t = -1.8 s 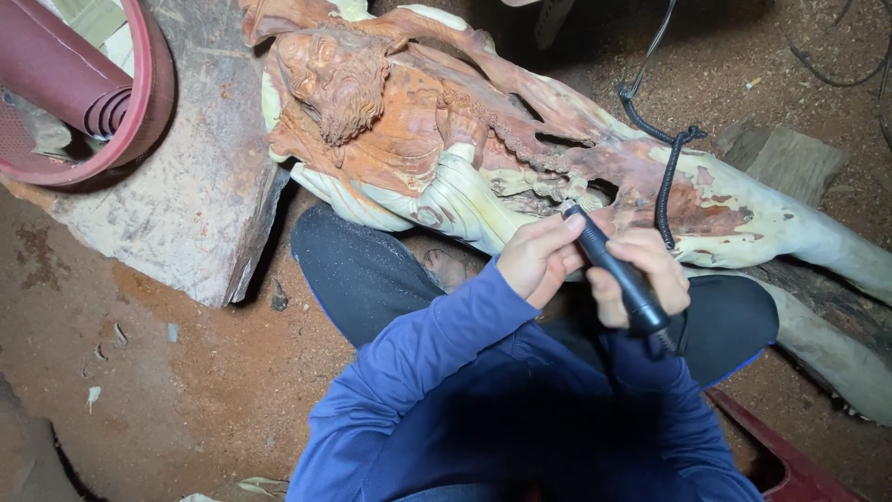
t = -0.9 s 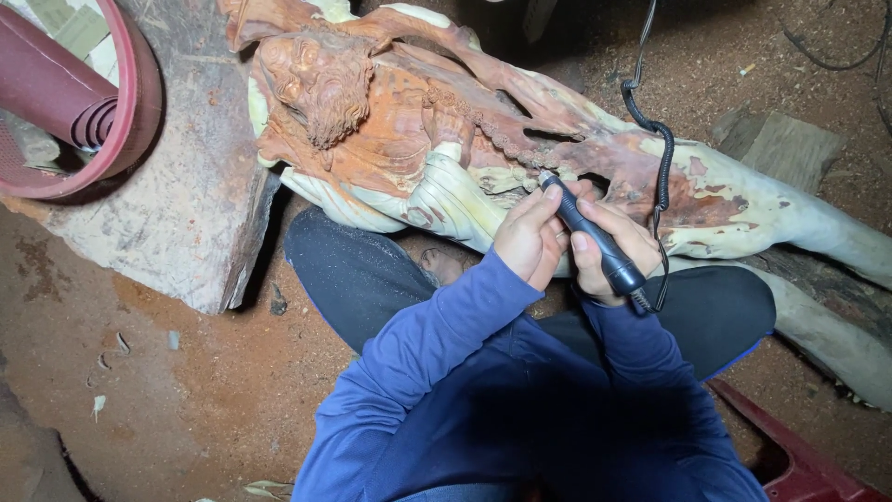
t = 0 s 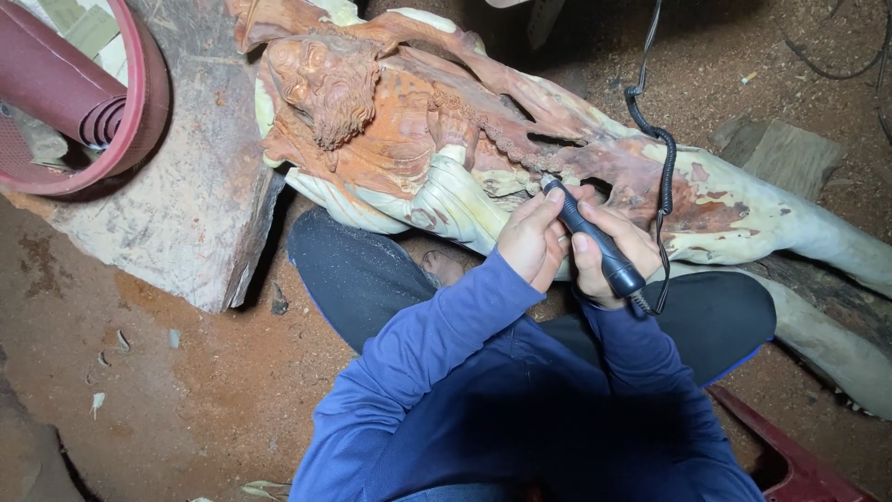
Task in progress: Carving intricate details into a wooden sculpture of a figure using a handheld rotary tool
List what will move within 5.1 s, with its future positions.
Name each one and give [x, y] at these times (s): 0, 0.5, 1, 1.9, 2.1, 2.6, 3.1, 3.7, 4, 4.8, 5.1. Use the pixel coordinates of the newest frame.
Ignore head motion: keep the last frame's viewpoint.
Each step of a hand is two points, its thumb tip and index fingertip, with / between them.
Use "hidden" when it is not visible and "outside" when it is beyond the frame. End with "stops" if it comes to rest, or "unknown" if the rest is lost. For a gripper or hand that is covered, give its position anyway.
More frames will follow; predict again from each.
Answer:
black corded rotary carving tool: [594, 238] [557, 256] [530, 210] [526, 206] [521, 206] [517, 197] [518, 193] [514, 199] [512, 195] [521, 213] [516, 211]
left hand: [557, 186]/[578, 184] [521, 197]/[545, 182] [489, 164]/[508, 158] [489, 163]/[509, 157] [488, 162]/[507, 156] [482, 155]/[502, 150] [481, 149]/[501, 142] [484, 159]/[502, 154] [482, 160]/[501, 154] [490, 174]/[509, 171] [484, 171]/[505, 168]
right hand: [572, 231]/[579, 205] [503, 228]/[519, 190] [483, 175]/[486, 151] [478, 173]/[479, 153] [471, 172]/[475, 152] [463, 161]/[466, 142] [464, 157]/[465, 136] [462, 159]/[463, 140] [458, 159]/[461, 140] [475, 171]/[479, 157] [466, 164]/[471, 151]

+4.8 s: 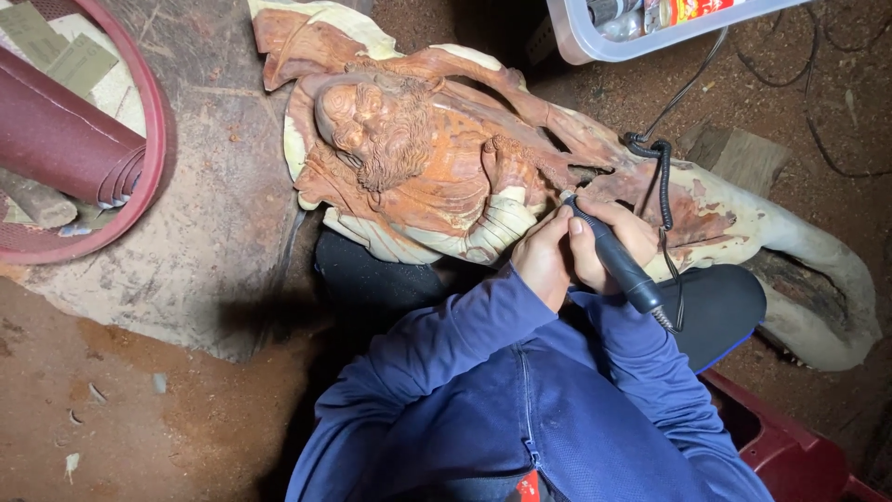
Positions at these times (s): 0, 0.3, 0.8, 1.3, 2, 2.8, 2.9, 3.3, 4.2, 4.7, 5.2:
black corded rotary carving tool: [613, 257] [610, 255] [620, 257] [645, 295] [518, 302] [486, 273] stops
left hand: [570, 212]/[585, 208] [563, 209]/[580, 204] [574, 206]/[589, 199] [607, 239]/[623, 226] [481, 235]/[508, 231] [457, 216]/[486, 200] [456, 217]/[485, 199] [462, 217]/[484, 200] [460, 211]/[483, 194] stops
right hand: [576, 219]/[579, 205] [572, 215]/[574, 201] [582, 224]/[587, 204] [630, 321]/[631, 262] [495, 314]/[490, 284] [460, 286]/[451, 264] [458, 286]/[451, 263] [456, 289]/[453, 261] [461, 280]/[458, 253] stops

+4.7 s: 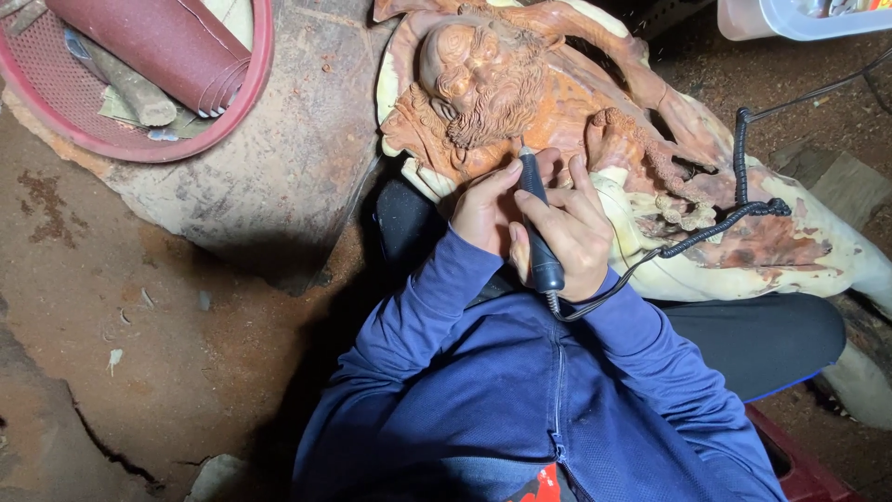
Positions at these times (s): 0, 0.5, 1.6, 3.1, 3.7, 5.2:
black corded rotary carving tool: [539, 223] [541, 223] [554, 204] [604, 246] [561, 238] [551, 234]
left hand: [517, 161]/[546, 150] [517, 162]/[546, 150] [538, 147]/[574, 146] [559, 174]/[585, 158] [531, 184]/[568, 170] [505, 178]/[531, 170]
right hand: [515, 221]/[516, 194] [518, 220]/[518, 193] [535, 201]/[544, 177] [555, 232]/[565, 184] [530, 221]/[527, 186] [513, 227]/[504, 190]

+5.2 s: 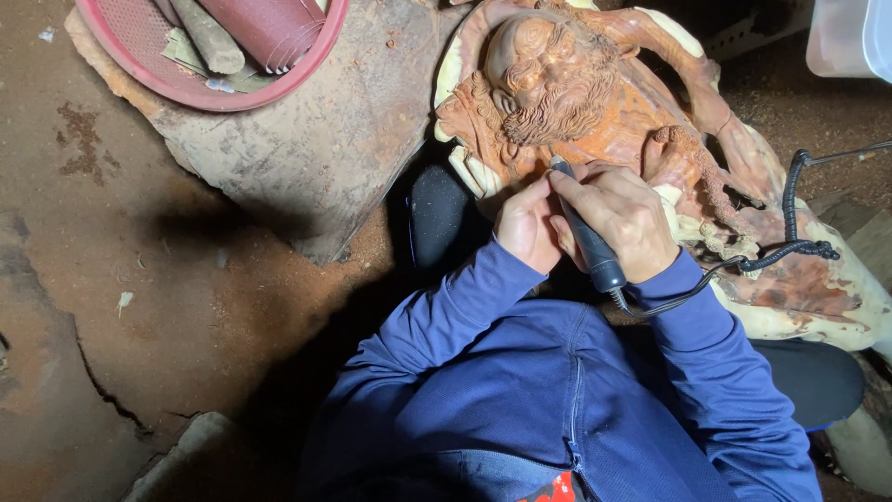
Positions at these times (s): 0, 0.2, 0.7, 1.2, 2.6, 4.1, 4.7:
black corded rotary carving tool: [587, 229] [588, 229] [605, 217] [607, 219] [630, 272] [637, 193] [625, 156]
left hand: [546, 170]/[573, 166] [548, 169]/[570, 165] [553, 160]/[585, 159] [554, 164]/[587, 161] [593, 199]/[630, 197] [561, 156]/[568, 169] [552, 148]/[562, 142]
right hand: [554, 211]/[550, 174] [554, 211]/[552, 175] [579, 236]/[574, 192] [587, 237]/[578, 197] [600, 304]/[613, 251] [557, 161]/[561, 140] [551, 135]/[559, 111]

